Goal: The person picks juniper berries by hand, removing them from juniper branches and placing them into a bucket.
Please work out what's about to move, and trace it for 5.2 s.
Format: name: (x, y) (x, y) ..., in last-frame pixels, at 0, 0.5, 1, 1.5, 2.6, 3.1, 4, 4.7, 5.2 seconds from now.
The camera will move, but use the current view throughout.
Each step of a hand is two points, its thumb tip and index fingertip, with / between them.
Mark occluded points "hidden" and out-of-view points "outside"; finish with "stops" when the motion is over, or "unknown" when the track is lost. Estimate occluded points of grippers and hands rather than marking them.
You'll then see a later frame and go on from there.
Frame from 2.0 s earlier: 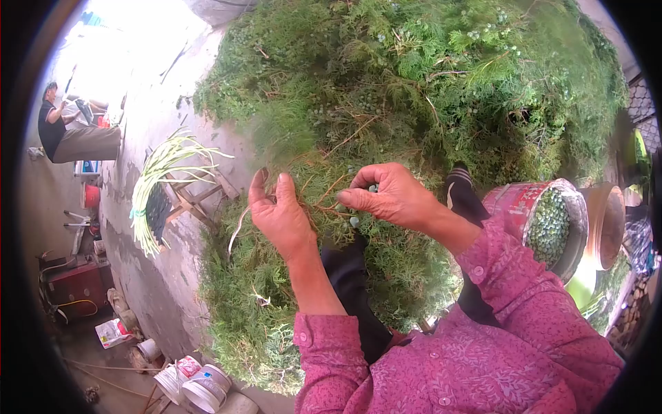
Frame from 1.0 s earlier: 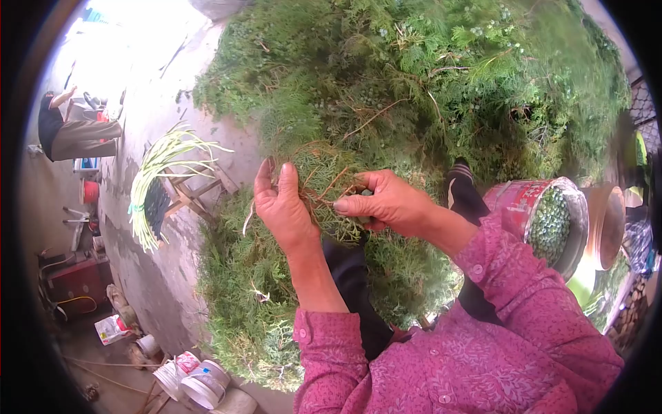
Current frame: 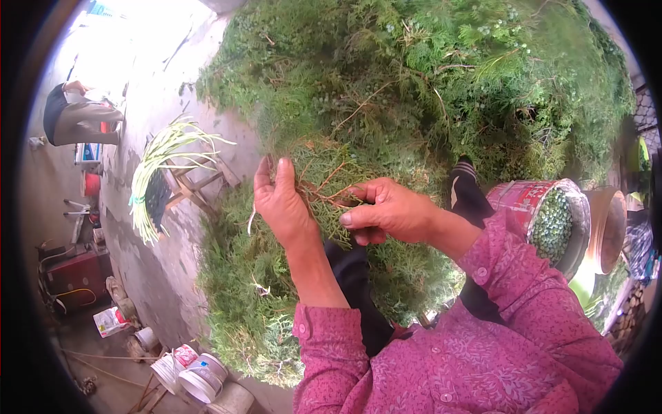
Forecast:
juniper branch: (312, 176) (281, 179) (308, 174) (242, 198) hidden hidden hidden hidden hidden
juniper branch: hidden hidden hidden hidden hidden hidden (423, 234) outside (382, 412)
handful of juniper berries: (382, 213) (385, 230) (359, 203) (365, 224) hidden hidden hidden hidden hidden
left hand: (286, 160)/(272, 153) (261, 173)/(249, 171) (277, 163)/(259, 160) (226, 212)/(201, 219) (261, 185)/(240, 181) (289, 162)/(266, 154) (447, 238)/(380, 203) outside outside/(349, 409)
right hand: (343, 219)/(338, 214) (365, 228)/(360, 231) (338, 216)/(339, 210) (350, 208)/(351, 217) (576, 212)/(574, 210) (438, 117)/(442, 108) (435, 300)/(422, 267) outside outside

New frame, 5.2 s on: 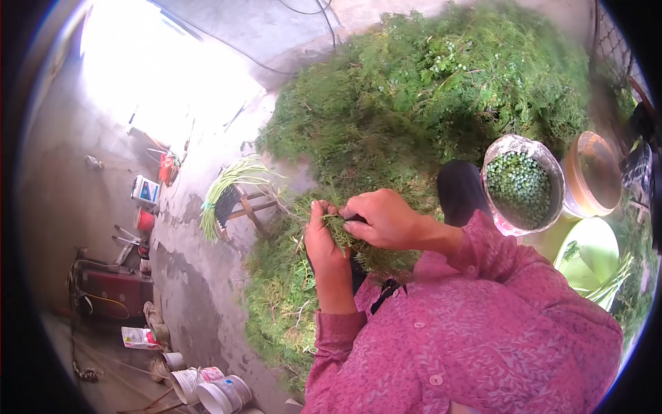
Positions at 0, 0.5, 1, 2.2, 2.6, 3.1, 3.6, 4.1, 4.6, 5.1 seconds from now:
juniper branch: (346, 233) (358, 245) (365, 242) (410, 243) (398, 247) (385, 249) (390, 253) (396, 251) (381, 252) (377, 253)
left hand: (310, 201)/(321, 202) (305, 210)/(312, 216) (321, 213)/(331, 216) (405, 243)/(402, 227) (384, 244)/(383, 227) (363, 230)/(374, 228) (372, 233)/(376, 233) (382, 235)/(385, 234) (348, 234)/(356, 234) (347, 238)/(359, 232)
right hand: (351, 223)/(353, 215) (380, 208)/(371, 205) (367, 250)/(359, 232) (405, 220)/(407, 225) (405, 227)/(395, 223) (392, 252)/(387, 238) (399, 255)/(400, 250) (401, 254)/(409, 260) (408, 224)/(400, 228) (393, 228)/(387, 227)

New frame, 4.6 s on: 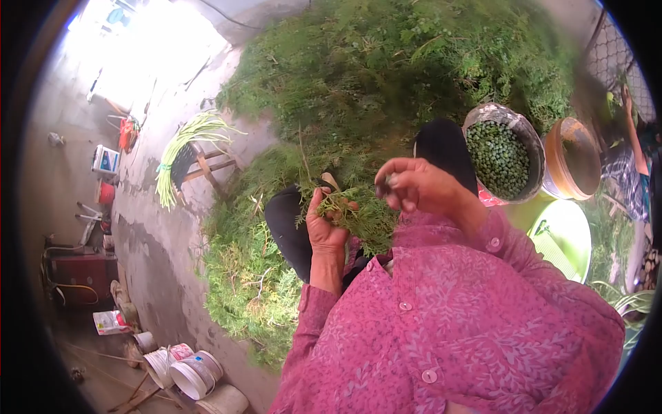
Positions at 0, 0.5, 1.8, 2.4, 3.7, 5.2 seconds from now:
juniper branch: (354, 212) (348, 213) (366, 215) (359, 210) (312, 198) hidden
left hand: (315, 190)/(324, 190) (314, 195)/(328, 188) (343, 188)/(355, 190) (326, 188)/(343, 186) (285, 186)/(296, 182) (310, 124)/(294, 109)
right hand: (390, 178)/(380, 183) (371, 183)/(363, 182) (376, 199)/(368, 211) (355, 205)/(348, 207) (474, 149)/(473, 146) (361, 101)/(362, 97)

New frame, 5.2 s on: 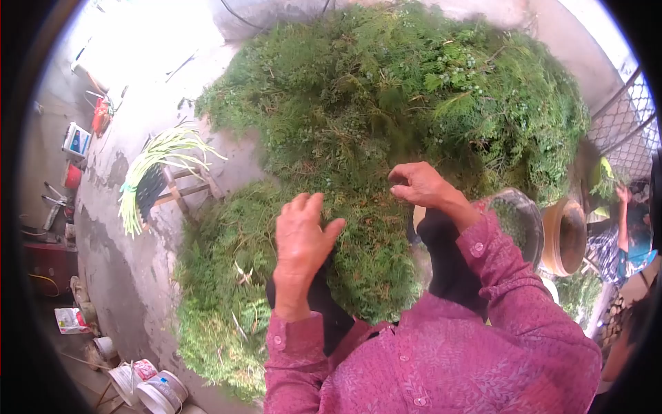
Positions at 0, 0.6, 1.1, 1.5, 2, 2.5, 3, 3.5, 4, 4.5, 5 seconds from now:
juniper branch: hidden (326, 132) (364, 123) (313, 177) (327, 149) (344, 153) (342, 163) (346, 162) (336, 156) (337, 160) (338, 162)
left hand: (334, 221)/(312, 193) (330, 202)/(322, 181) (343, 202)/(334, 183) (300, 162)/(331, 166) (330, 152)/(333, 150) (355, 158)/(357, 157) (357, 174)/(360, 172) (365, 174)/(364, 182) (352, 164)/(356, 165) (350, 162)/(352, 163) (356, 173)/(360, 171)
right hand: (394, 189)/(394, 179) (331, 144)/(340, 130) (378, 116)/(379, 120) (328, 204)/(320, 189) (367, 150)/(363, 123) (370, 145)/(367, 144) (378, 128)/(373, 127) (367, 155)/(368, 151) (397, 126)/(384, 115) (374, 133)/(371, 136) (358, 160)/(355, 155)

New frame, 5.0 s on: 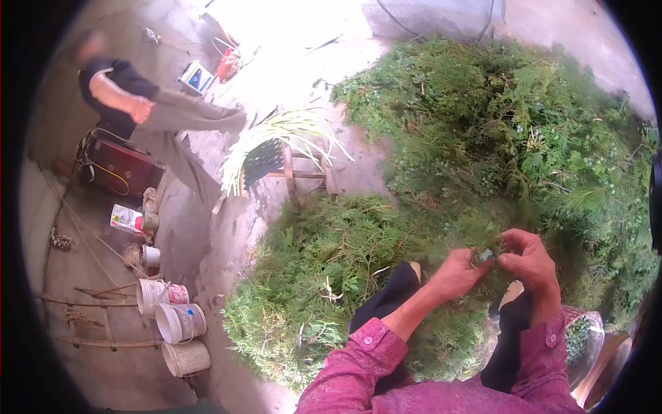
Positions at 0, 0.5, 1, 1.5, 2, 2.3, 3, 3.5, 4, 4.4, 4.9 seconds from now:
juniper branch: (478, 240) (477, 248) (470, 244) (464, 247) (467, 248) (473, 256) (468, 250) (475, 264) (422, 239) (418, 250) (455, 242)
handful of juniper berries: hidden hidden hidden hidden (513, 244) (503, 247) (513, 243) (517, 245) (521, 247) (482, 267) (491, 255)
left hand: (489, 260)/(493, 258) (486, 268)/(483, 270) (481, 261)/(482, 260) (479, 263)/(477, 257) (477, 262)/(476, 258) (483, 275)/(482, 274) (482, 267)/(481, 265) (483, 275)/(484, 266) (422, 225)/(434, 227) (420, 244)/(426, 242) (472, 256)/(466, 236)
right hand: (501, 257)/(498, 244) (489, 273)/(494, 254) (485, 268)/(488, 249) (488, 263)/(485, 254) (516, 229)/(512, 227) (486, 255)/(485, 242) (495, 248)/(494, 240) (503, 240)/(500, 240) (524, 229)/(517, 229) (475, 245)/(473, 263) (461, 281)/(466, 275)

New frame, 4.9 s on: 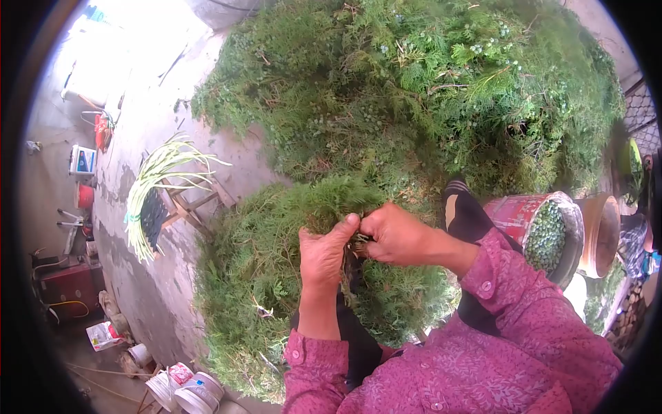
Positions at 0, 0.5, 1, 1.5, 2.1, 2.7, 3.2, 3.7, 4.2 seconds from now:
juniper branch: (333, 212) (341, 211) (260, 268) hidden hidden hidden hidden hidden hidden
bushy juniper branch: hidden hidden hidden hidden (391, 154) (403, 156) (431, 274) (358, 379) (360, 405)
handful of juniper berries: (384, 207) (388, 188) (495, 174) hidden hidden hidden hidden hidden hidden
left hand: (359, 219)/(344, 197) (372, 222)/(367, 204) (266, 276)/(260, 266) (343, 296)/(320, 269) (385, 246)/(388, 224) (387, 260)/(379, 243) (417, 316)/(431, 289) (397, 407)/(383, 387) outside/(385, 410)
right hand: (367, 247)/(371, 238) (369, 197)/(371, 183) (492, 152)/(488, 143) (562, 240)/(566, 235) (415, 163)/(410, 155) (431, 155)/(436, 153) (459, 301)/(457, 302) outside outside

